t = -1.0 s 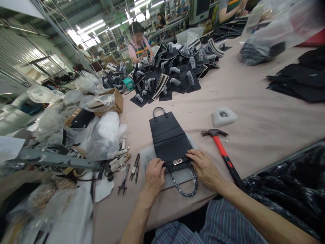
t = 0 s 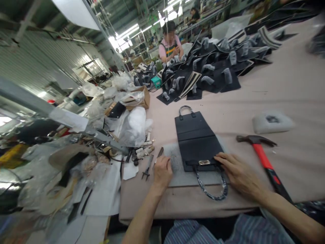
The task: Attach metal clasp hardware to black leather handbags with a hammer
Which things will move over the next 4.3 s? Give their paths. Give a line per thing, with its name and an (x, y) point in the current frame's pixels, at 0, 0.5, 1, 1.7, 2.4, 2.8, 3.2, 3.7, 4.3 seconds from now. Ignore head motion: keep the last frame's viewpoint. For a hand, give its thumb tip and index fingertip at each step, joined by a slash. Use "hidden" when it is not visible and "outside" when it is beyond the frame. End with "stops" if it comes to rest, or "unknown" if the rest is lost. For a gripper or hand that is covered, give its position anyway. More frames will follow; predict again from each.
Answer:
black leather handbag panel with handles: (197, 140) (197, 141) (195, 140) (195, 135) (195, 135) (195, 136) (196, 135) stops
wide two-prong punch with taped shaft: (148, 167) (148, 163) (148, 162) (206, 149) (203, 150) (204, 148) (203, 146) (206, 147) (206, 146)
left hand: (167, 161)/(170, 160) (148, 171)/(146, 170) (152, 162)/(150, 162) (212, 153)/(209, 149) (210, 156)/(210, 153) (210, 153)/(211, 151) (210, 152)/(211, 150) (212, 153)/(213, 151) (213, 152)/(213, 151)
right hand: (223, 164)/(212, 158) (222, 166)/(212, 159) (228, 165)/(221, 150) (230, 165)/(226, 151) (230, 164)/(226, 153) stops

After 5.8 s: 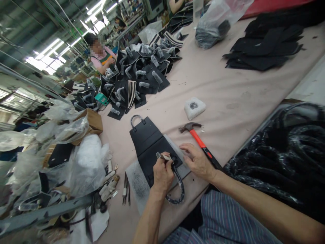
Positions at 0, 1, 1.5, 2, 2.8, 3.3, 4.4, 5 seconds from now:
black leather handbag panel with handles: (151, 146) (151, 146) (151, 146) (151, 146) (150, 148) (149, 149) (146, 151) (147, 151)
red and black claw hammer: (201, 143) (201, 139) (196, 163) (198, 137) (210, 144) stops
wide two-prong punch with taped shaft: (164, 157) (168, 157) (168, 158) (169, 157) (125, 178) (132, 182) (135, 181) (127, 177)
left hand: (168, 160)/(170, 157) (170, 163)/(171, 162) (170, 163)/(172, 162) (171, 163)/(171, 161) (132, 177)/(135, 172) (138, 181)/(140, 176) (140, 181)/(142, 176) (130, 176)/(136, 174)
right hand: (187, 155)/(180, 147) (196, 160)/(206, 162) (198, 170)/(215, 175) (194, 149)/(191, 143) (175, 164)/(166, 155) (176, 163)/(166, 154) (175, 163)/(165, 154) (180, 164)/(179, 154)

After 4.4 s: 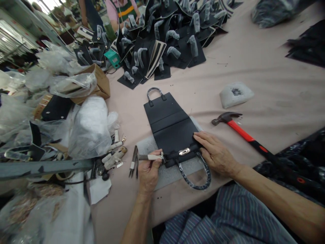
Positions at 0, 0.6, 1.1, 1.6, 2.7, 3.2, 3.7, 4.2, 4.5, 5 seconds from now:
black leather handbag panel with handles: (171, 127) (174, 127) (174, 127) (174, 125) (172, 115) (185, 132) (192, 135) (192, 135) (193, 133) (189, 133)
wide two-prong punch with taped shaft: (151, 157) (146, 150) (148, 150) (149, 150) (159, 145) (161, 154) (165, 152) (165, 151) (162, 149) (164, 146)
left hand: (159, 158)/(160, 154) (152, 150)/(155, 149) (152, 149)/(154, 149) (151, 148)/(153, 148) (166, 143)/(168, 145) (171, 155)/(172, 153) (174, 153)/(174, 153) (174, 154)/(175, 153) (171, 151)/(173, 152) (175, 150)/(176, 149)
right hand: (202, 148)/(192, 136) (214, 150)/(212, 140) (220, 189)/(201, 183) (231, 189)/(191, 163) (216, 151)/(219, 153) (243, 191)/(231, 185) (214, 185)/(207, 185) (203, 184)/(193, 175) (202, 183)/(191, 175) (200, 181)/(189, 177)

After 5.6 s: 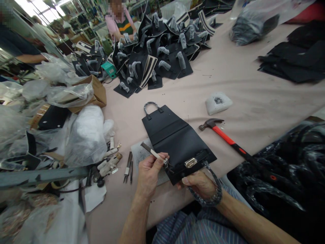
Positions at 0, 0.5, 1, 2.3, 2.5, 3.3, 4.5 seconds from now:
black leather handbag panel with handles: (174, 139) (172, 139) (171, 139) (165, 138) (164, 138) (166, 138) (158, 132)
wide two-prong punch with taped shaft: (154, 153) (150, 154) (150, 154) (146, 155) (146, 156) (145, 161) (148, 148)
left hand: (163, 157)/(165, 155) (158, 157)/(161, 156) (158, 157)/(160, 156) (156, 160)/(157, 158) (155, 161)/(157, 158) (155, 165)/(155, 162) (153, 154)/(156, 152)
right hand: (183, 182)/(176, 178) (181, 182)/(175, 178) (180, 181)/(176, 180) (173, 176)/(169, 180) (172, 176)/(170, 182) (173, 178)/(170, 181) (165, 160)/(160, 165)

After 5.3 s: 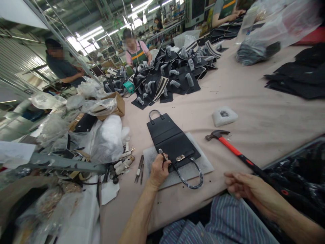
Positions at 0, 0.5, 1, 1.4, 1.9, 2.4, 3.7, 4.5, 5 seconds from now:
red and black claw hammer: (237, 153) (233, 150) (215, 132) (205, 118) (186, 154) (229, 143) (235, 151) stops
wide two-prong punch with taped shaft: (164, 156) (166, 157) (166, 157) (166, 156) (168, 157) (168, 157) hidden (125, 180) (125, 180)
left hand: (168, 160)/(168, 158) (168, 162)/(170, 159) (168, 162)/(170, 160) (168, 162)/(170, 160) (169, 163)/(170, 161) (168, 163)/(170, 161) (131, 180)/(129, 175) (169, 168)/(173, 169) (169, 172)/(176, 167)
right hand: (231, 172)/(227, 175) (242, 155)/(243, 160) (210, 139)/(211, 149) (199, 135)/(202, 142) (190, 153)/(198, 157) (229, 147)/(235, 155) (187, 157)/(184, 154) (198, 153)/(192, 158) (199, 159)/(188, 156)

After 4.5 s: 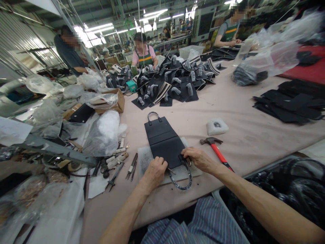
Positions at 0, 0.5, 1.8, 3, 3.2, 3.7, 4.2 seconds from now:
black leather handbag panel with handles: (165, 142) (166, 142) (162, 140) (167, 131) (168, 131) (168, 131) (171, 133)
narrow two-prong punch with tape band: (132, 166) (132, 166) (130, 164) (156, 156) (156, 156) (160, 159) (158, 156)
left hand: (161, 167)/(165, 169) (161, 171)/(168, 167) (134, 167)/(132, 169) (163, 158)/(161, 156) (163, 158)/(161, 156) (165, 160)/(166, 157) (164, 159)/(166, 156)
right hand: (190, 156)/(184, 160) (190, 162)/(180, 158) (188, 163)/(180, 152) stops

